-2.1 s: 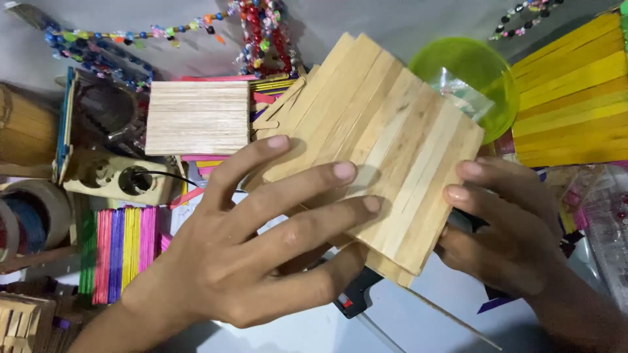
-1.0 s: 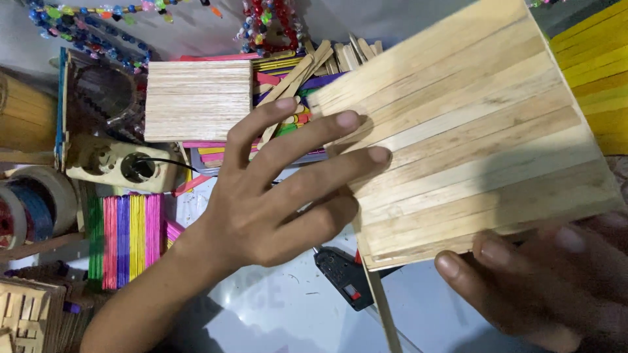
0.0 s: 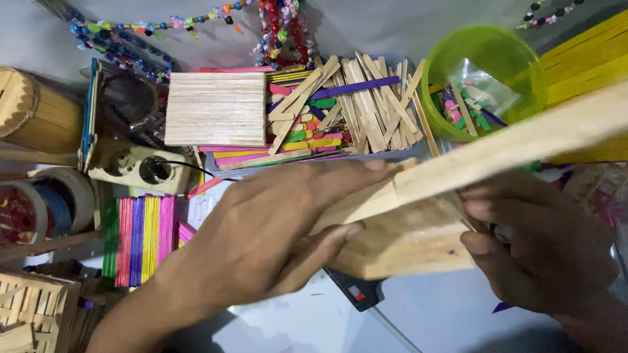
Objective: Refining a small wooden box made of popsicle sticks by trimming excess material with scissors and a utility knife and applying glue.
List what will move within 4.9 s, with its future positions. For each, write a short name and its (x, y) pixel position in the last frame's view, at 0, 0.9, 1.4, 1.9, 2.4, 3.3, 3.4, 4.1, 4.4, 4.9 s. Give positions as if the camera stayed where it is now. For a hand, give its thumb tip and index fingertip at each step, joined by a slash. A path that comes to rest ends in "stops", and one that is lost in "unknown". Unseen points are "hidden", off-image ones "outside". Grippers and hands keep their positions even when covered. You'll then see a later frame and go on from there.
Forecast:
popsicle-stick box: (402, 230) (399, 265) (401, 262) (393, 267) (394, 269) (394, 273) (394, 273) (394, 278) (391, 275) (391, 267)
double popsicle-stick strip: (530, 139) (454, 110) (433, 119) (428, 121) (423, 123) (426, 123) (422, 124) (414, 132) (411, 133) (417, 124)
left hand: (351, 229)/(375, 170) (345, 202)/(372, 135) (342, 202)/(375, 140) (332, 177)/(353, 111) (325, 187)/(361, 134) (322, 175)/(363, 141) (331, 181)/(373, 147) (352, 216)/(370, 152) (351, 206)/(364, 153) (348, 202)/(362, 156)
right hand: (473, 236)/(473, 209) (453, 224)/(444, 197) (448, 218)/(439, 201) (443, 220)/(433, 201) (439, 223)/(426, 204) (440, 232)/(427, 204) (441, 233)/(426, 206) (430, 245)/(418, 209) (425, 245)/(414, 210) (424, 238)/(415, 203)

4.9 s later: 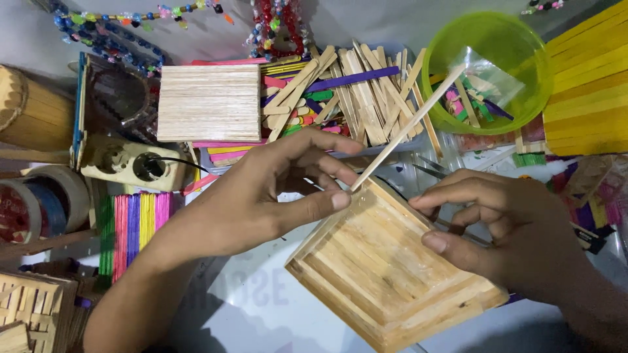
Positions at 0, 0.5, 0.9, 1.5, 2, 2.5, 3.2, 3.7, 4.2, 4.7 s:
popsicle-stick box: (391, 267) (386, 258) (386, 255) (387, 253) (383, 256) (382, 258) (325, 203) (308, 199) (301, 291) (330, 282)
black and red scissors: (439, 172) (439, 172) (439, 172) (439, 172) (439, 172) (439, 172) (439, 172) (479, 193) (484, 208) (526, 267)
double popsicle-stick strip: (417, 118) (437, 107) (442, 108) (441, 104) (438, 109) (439, 114) (397, 90) (320, 91) (418, 210) (416, 127)
left hand: (345, 201)/(360, 152) (348, 216)/(359, 149) (346, 213)/(361, 150) (353, 214)/(365, 165) (352, 217)/(366, 164) (360, 222)/(372, 170) (306, 156)/(316, 120) (275, 140)/(286, 109) (294, 200)/(331, 167) (300, 193)/(334, 145)
right hand: (425, 236)/(416, 200) (432, 229)/(425, 192) (432, 233)/(425, 196) (432, 223)/(427, 191) (429, 223)/(421, 190) (424, 224)/(421, 194) (502, 231)/(488, 192) (513, 233)/(483, 197) (510, 224)/(494, 198) (502, 298)/(509, 214)

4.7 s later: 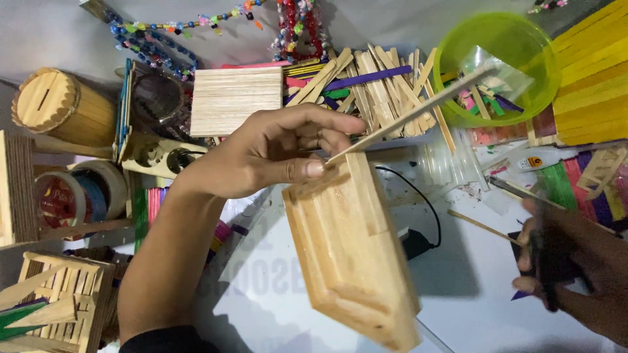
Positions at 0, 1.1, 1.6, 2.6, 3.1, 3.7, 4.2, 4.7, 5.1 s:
popsicle-stick box: (351, 247) (391, 172) (436, 179) (410, 182) (377, 152) (343, 141) (342, 118) (338, 120) (319, 223)
black and red scissors: (540, 250) (551, 121) (579, 162) (513, 103) (513, 96) (522, 201) (517, 176) (517, 161) (530, 167)
double popsicle-stick strip: (427, 106) (379, 38) (560, 237) (536, 281) (525, 231) (508, 110) (490, 192) (489, 212) (497, 109)
left hand: (324, 168)/(354, 126) (333, 197)/(358, 109) (395, 228)/(410, 159) (343, 206)/(375, 144) (386, 251)/(351, 86) (339, 184)/(337, 65) (353, 211)/(342, 82) (342, 217)/(348, 90) (323, 188)/(390, 154)
right hand: (518, 287)/(523, 204) (472, 181)/(485, 132) (560, 125)/(547, 126) (465, 181)/(437, 111) (478, 178)/(454, 109) (480, 233)/(490, 199) (505, 218)/(494, 158) (492, 219)/(490, 174) (484, 195)/(477, 168)

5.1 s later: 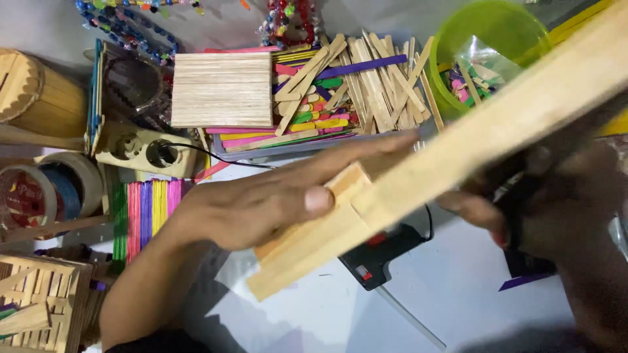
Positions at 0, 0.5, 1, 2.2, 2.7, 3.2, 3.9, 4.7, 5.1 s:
popsicle-stick box: (319, 230) (356, 193) (371, 187) (316, 248) (321, 255) (327, 255) (325, 256) (323, 254) (314, 256)
black and red scissors: (535, 167) (497, 135) (479, 154) (435, 194) (418, 188) (424, 184) (412, 179) (412, 182) (422, 194)
double popsicle-stick strip: (520, 108) (427, 44) (432, 48) (488, 124) (501, 122) (494, 110) (492, 112) (492, 119) (500, 132)
left hand: (326, 195)/(394, 153) (322, 116)/(365, 111) (352, 137)/(356, 97) (352, 171)/(376, 142) (367, 180)/(380, 153) (378, 179)/(390, 163) (376, 184)/(385, 156) (375, 187)/(378, 159) (373, 190)/(382, 163)
right hand: (485, 194)/(479, 167) (437, 188)/(456, 161) (424, 198)/(446, 168) (433, 236)/(437, 179) (418, 237)/(419, 191) (432, 263)/(419, 198) (426, 264)/(410, 171) (422, 262)/(404, 168) (429, 270)/(407, 196)

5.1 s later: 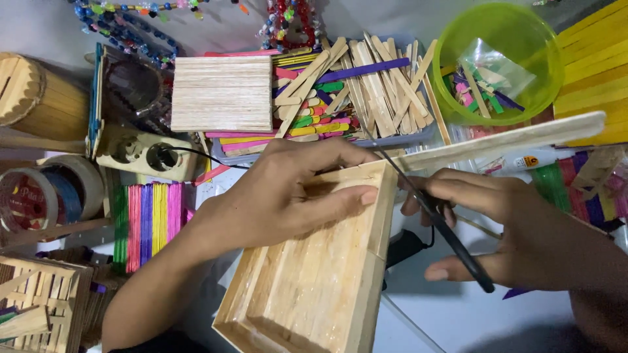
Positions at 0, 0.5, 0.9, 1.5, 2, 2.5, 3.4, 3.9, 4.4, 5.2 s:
black and red scissors: (422, 201) (415, 201) (417, 207) (414, 202) (414, 201) (409, 194) stops
double popsicle-stick strip: (502, 143) (505, 141) (510, 135) (502, 139) (502, 138) (503, 139) (501, 147) (500, 147) (490, 144) (500, 156)
left hand: (370, 199)/(380, 171) (370, 191)/(387, 174) (364, 192)/(382, 170) (368, 192)/(381, 175) (367, 189)/(380, 177) (368, 194)/(382, 176) (371, 202)/(380, 186) (371, 205)/(386, 187) (375, 201)/(386, 187) (377, 206)/(387, 196)
right hand: (429, 280)/(407, 203) (413, 286)/(409, 192) (416, 297)/(407, 218) (411, 287)/(413, 213) (408, 284)/(413, 225) (404, 271)/(401, 184) (401, 275)/(400, 202) (408, 276)/(404, 191) (412, 277)/(407, 205) (407, 262)/(405, 183)

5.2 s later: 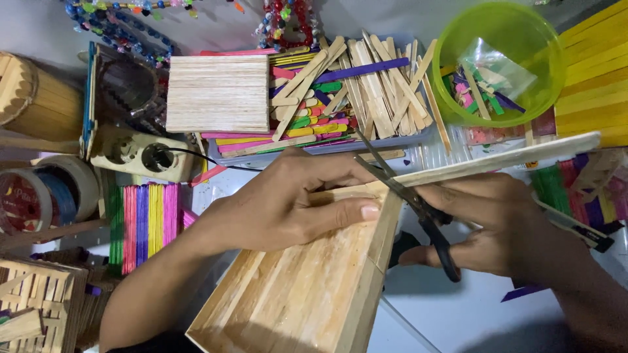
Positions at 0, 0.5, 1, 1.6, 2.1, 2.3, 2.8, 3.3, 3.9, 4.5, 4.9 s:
popsicle-stick box: (299, 279) (299, 282) (298, 284) (342, 267) (320, 256) (321, 243) (320, 199) (322, 274) (350, 284) (385, 239) (424, 247)
black and red scissors: (407, 196) (410, 198) (414, 200) (518, 175) (431, 215) (433, 217) (433, 217) (433, 217) (433, 217) hidden hidden
utility knife: (567, 222) (567, 222) (567, 222) (567, 222) (567, 222) (567, 222) (536, 218) (567, 232) (489, 199) (466, 141) (477, 123)
double popsicle-stick strip: (500, 160) (501, 161) (445, 136) (386, 110) stops
left hand: (374, 213)/(385, 201) (377, 218)/(389, 204) (376, 223)/(390, 207) (352, 198)/(376, 170) (326, 177)/(340, 138) (326, 164)/(334, 133) (310, 135)/(316, 109) (329, 184)/(352, 154) (359, 202)/(377, 174) (343, 203)/(368, 123) (304, 158)/(350, 145)
right hand: (406, 266)/(403, 186) (423, 289)/(403, 192) (410, 265)/(405, 196) (525, 235)/(521, 132) (472, 255)/(449, 208) (514, 226)/(502, 177) (547, 213)/(539, 179) (561, 238)/(562, 224) (450, 204)/(456, 187) (436, 171)/(441, 157) (475, 155)/(477, 152)

